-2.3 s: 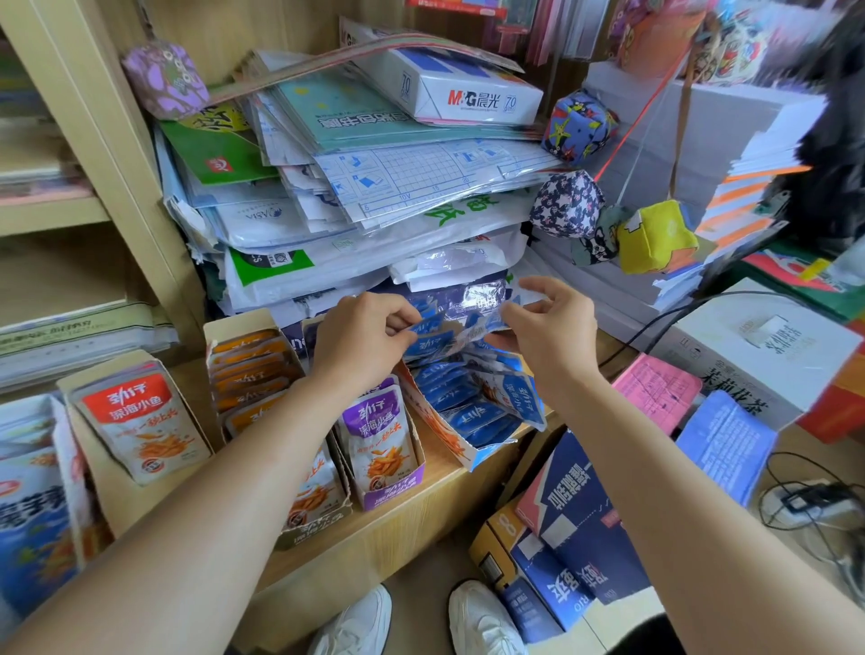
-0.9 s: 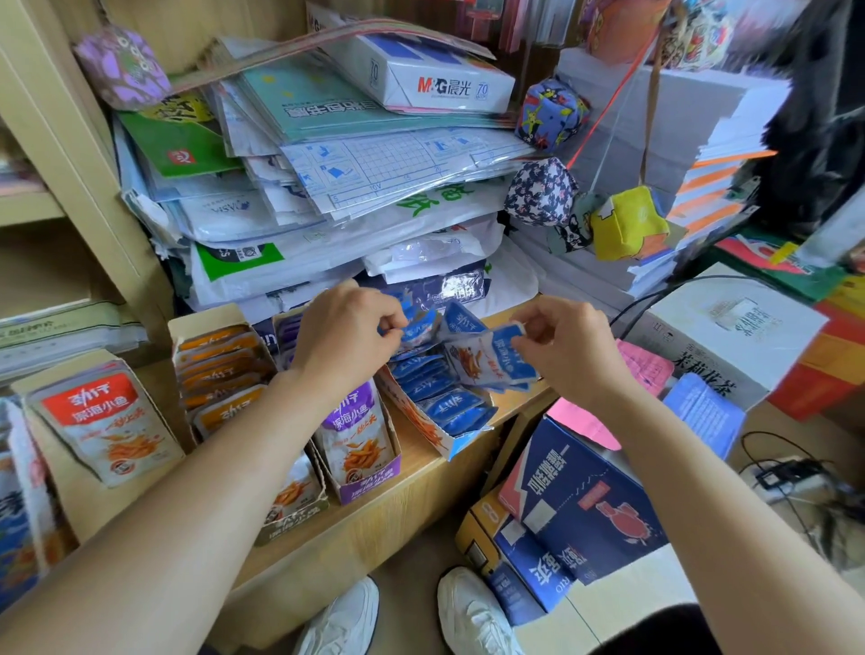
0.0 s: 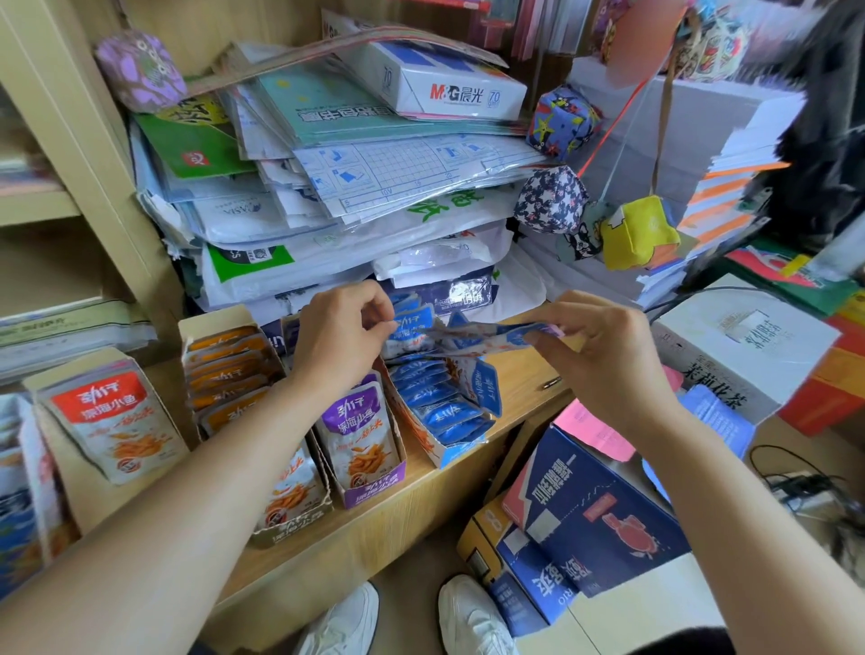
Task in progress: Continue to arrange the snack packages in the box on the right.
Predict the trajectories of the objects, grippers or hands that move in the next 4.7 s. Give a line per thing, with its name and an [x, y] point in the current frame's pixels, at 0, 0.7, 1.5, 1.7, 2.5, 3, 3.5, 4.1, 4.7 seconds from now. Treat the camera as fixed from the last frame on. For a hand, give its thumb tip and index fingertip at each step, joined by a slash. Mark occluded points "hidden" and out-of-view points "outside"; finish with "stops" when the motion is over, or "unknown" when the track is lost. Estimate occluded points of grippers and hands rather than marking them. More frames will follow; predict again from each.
blue snack packet: [493, 338] [425, 343] hidden hidden hidden hidden hidden hidden hidden
blue snack packet: hidden hidden hidden hidden [442, 390] [446, 415] [431, 384] [436, 399] [442, 407]
left hand: [391, 322]/[390, 321] [423, 353]/[425, 330] [421, 350]/[416, 346] [419, 351]/[416, 348] [461, 418]/[439, 359] [452, 431]/[437, 394] [423, 396]/[416, 356] [451, 415]/[424, 379] [453, 429]/[436, 378]
right hand: [535, 333]/[522, 323] [444, 347]/[437, 343] [471, 426]/[468, 415] [470, 425]/[462, 415] [467, 381]/[467, 379] [465, 422]/[475, 396] [462, 427]/[454, 411] [454, 424]/[450, 407] [456, 416]/[488, 354]

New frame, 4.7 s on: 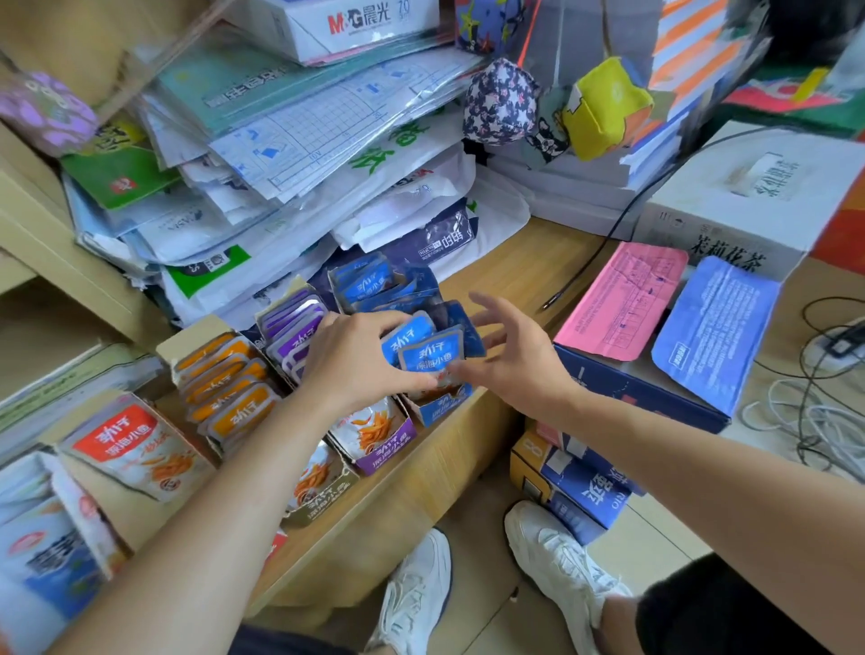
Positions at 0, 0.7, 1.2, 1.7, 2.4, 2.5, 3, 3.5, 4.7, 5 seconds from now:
blue snack packet: [462, 328] [462, 328] [460, 332] [471, 305] [436, 307] [411, 322] [406, 335] hidden hidden hidden
blue snack packet: [422, 284] [422, 284] [422, 284] [422, 284] [422, 284] [422, 284] [405, 282] [412, 212] hidden hidden
blue snack packet: [432, 358] [431, 367] [426, 361] [441, 380] [438, 378] [439, 380] [438, 380] [438, 380] [428, 386] [428, 376]
left hand: [445, 376]/[420, 330] [417, 365]/[406, 352] [418, 361]/[400, 337] [433, 387]/[422, 367] [442, 392]/[377, 305] [442, 394]/[376, 306] [432, 393]/[394, 324] [432, 392]/[388, 328] [425, 388]/[366, 323] [419, 391]/[375, 326]
right hand: [449, 362]/[468, 291] [448, 360]/[445, 318] [444, 349]/[448, 314] [494, 294]/[489, 282] [461, 300]/[446, 291] [447, 313]/[430, 305] [434, 288]/[441, 270] [472, 202]/[464, 193] [387, 352]/[377, 293] [441, 374]/[431, 359]

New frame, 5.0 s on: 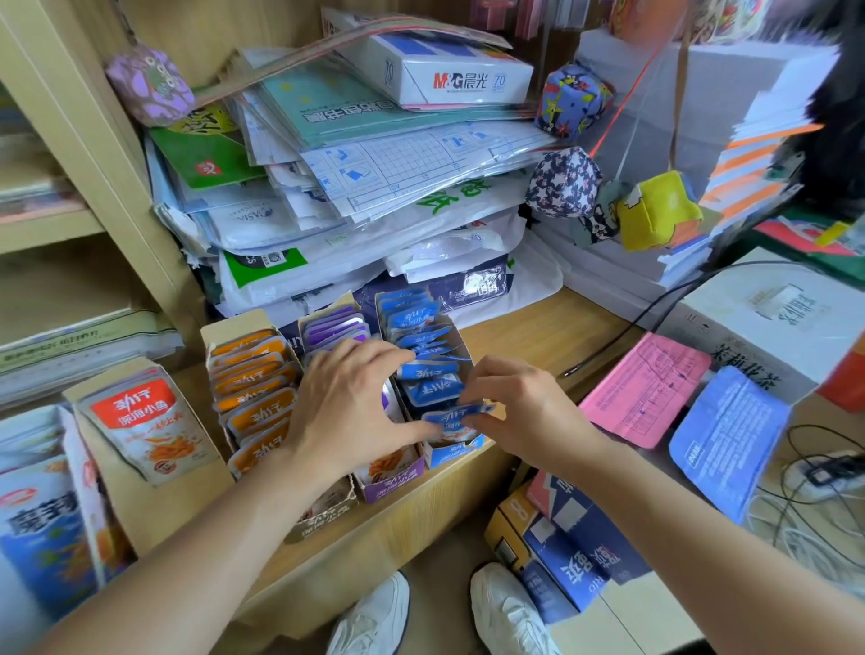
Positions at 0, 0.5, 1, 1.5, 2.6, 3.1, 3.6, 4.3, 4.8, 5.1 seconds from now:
blue snack packet: [454, 417] [455, 431] [455, 433] [456, 434] [453, 436] [473, 410] [471, 415] [463, 401] [469, 409] [472, 410]
left hand: [447, 431]/[411, 357] [412, 361]/[426, 358] [426, 405]/[422, 376] [411, 368]/[404, 370] [425, 385]/[415, 394] [438, 362]/[432, 360] [438, 386]/[439, 370] [432, 358]/[439, 349] [436, 422]/[432, 389] [437, 410]/[441, 382]
right hand: [465, 418]/[459, 401] [475, 426]/[468, 414] [474, 429]/[468, 419] [474, 431]/[468, 418] [477, 435]/[469, 424] [493, 393]/[485, 380] [478, 418]/[471, 387] [463, 409]/[494, 350] [469, 421]/[488, 350] [475, 423]/[509, 334]

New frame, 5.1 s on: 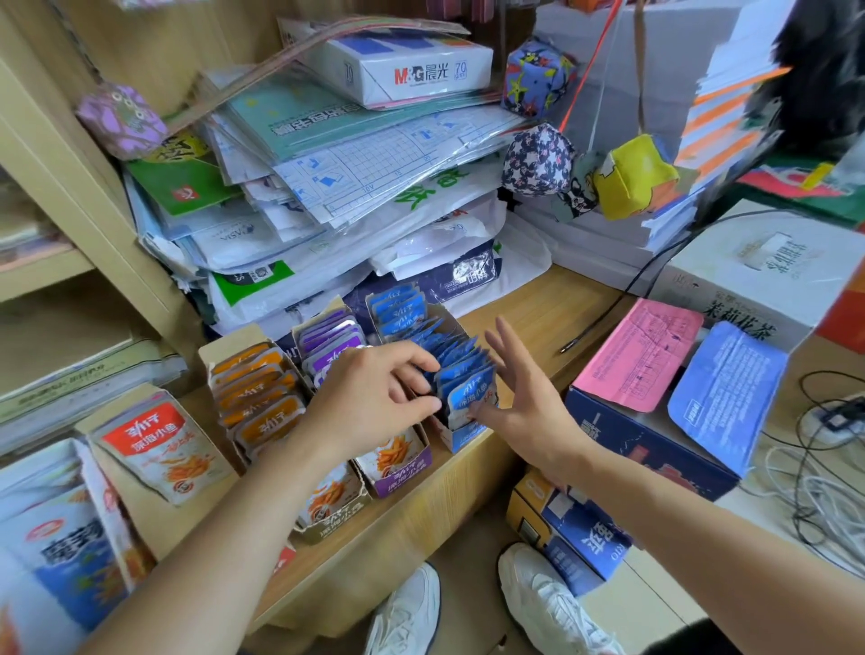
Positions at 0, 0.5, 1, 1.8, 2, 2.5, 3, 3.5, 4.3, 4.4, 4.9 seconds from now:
left hand: [435, 401]/[435, 373] [429, 378]/[430, 358] [406, 388]/[422, 372] [420, 364]/[433, 362] [416, 366]/[432, 359] [429, 368]/[436, 358] [422, 346]/[423, 345] [410, 338]/[398, 326] [434, 349]/[421, 336] [438, 353]/[420, 335] [399, 355]/[410, 353]
right hand: [475, 409]/[498, 318] [470, 417]/[473, 328] [471, 414]/[463, 344] [474, 405]/[467, 376] [473, 404]/[467, 359] [467, 408]/[474, 311] [471, 409]/[465, 325] [461, 418]/[452, 342] [467, 413]/[448, 344] [468, 413]/[449, 354] [466, 414]/[459, 339]

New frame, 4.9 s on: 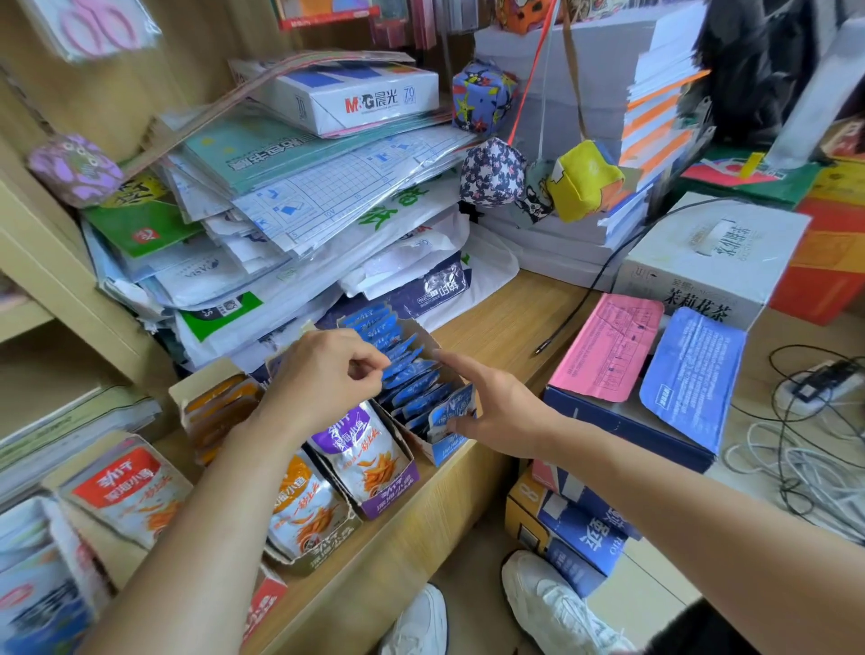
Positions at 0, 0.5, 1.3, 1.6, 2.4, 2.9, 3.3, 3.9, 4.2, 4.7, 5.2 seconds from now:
blue snack packet: [451, 412] [453, 419] [453, 423] [454, 419] [447, 427] [447, 427] [457, 440] [451, 418] stops
left hand: [375, 372]/[386, 368] [380, 401]/[371, 391] [399, 391]/[402, 381] [403, 405]/[402, 373] [421, 406]/[423, 401] [425, 420]/[430, 403] [447, 441]/[438, 423] [419, 389]/[416, 399] [427, 407]/[422, 410] [422, 415]/[415, 426] [415, 422]/[415, 423]
right hand: [448, 423]/[433, 351] [449, 431]/[430, 347] [451, 434]/[432, 389] [449, 431]/[451, 347] [473, 396]/[467, 393] [475, 416]/[469, 418] [483, 425]/[478, 432] [467, 387]/[465, 386] [469, 404]/[469, 352] [480, 391]/[467, 378] [490, 398]/[483, 378]

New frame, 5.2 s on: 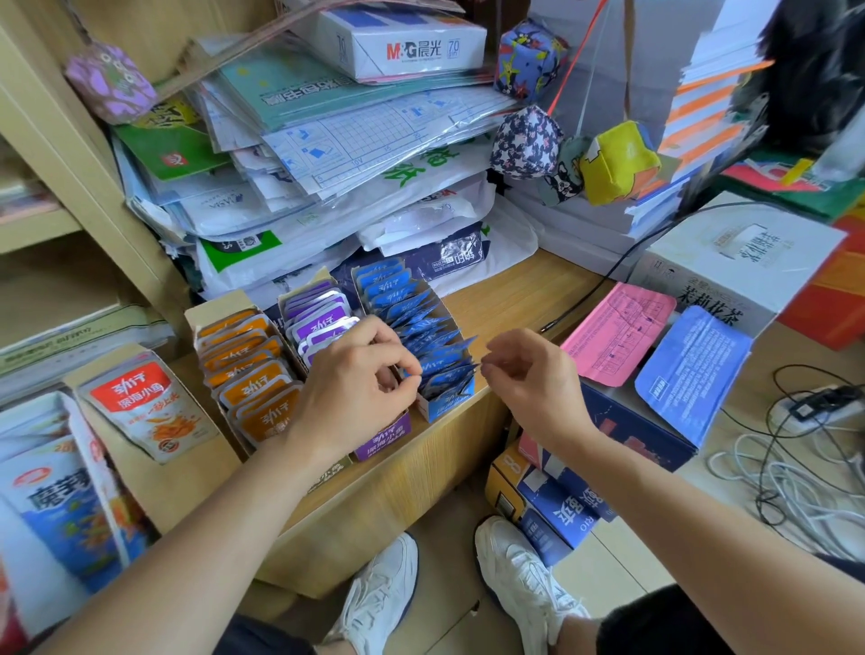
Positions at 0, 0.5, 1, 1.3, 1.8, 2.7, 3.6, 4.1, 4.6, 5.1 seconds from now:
left hand: [414, 376]/[414, 376] [421, 378]/[416, 373] [425, 371]/[414, 377] [440, 390]/[429, 376] [428, 384]/[426, 382] [422, 364]/[422, 362] [414, 346]/[403, 335] [420, 345]/[421, 329] [395, 334]/[397, 345] [416, 360]/[415, 362]
right hand: [489, 364]/[486, 345] [475, 377]/[473, 381] [476, 374]/[483, 362] [472, 378]/[486, 369] [474, 364]/[485, 356] [474, 330]/[467, 319] [452, 335]/[453, 335] [453, 342]/[451, 337] [455, 341]/[455, 340] [469, 326]/[466, 318]

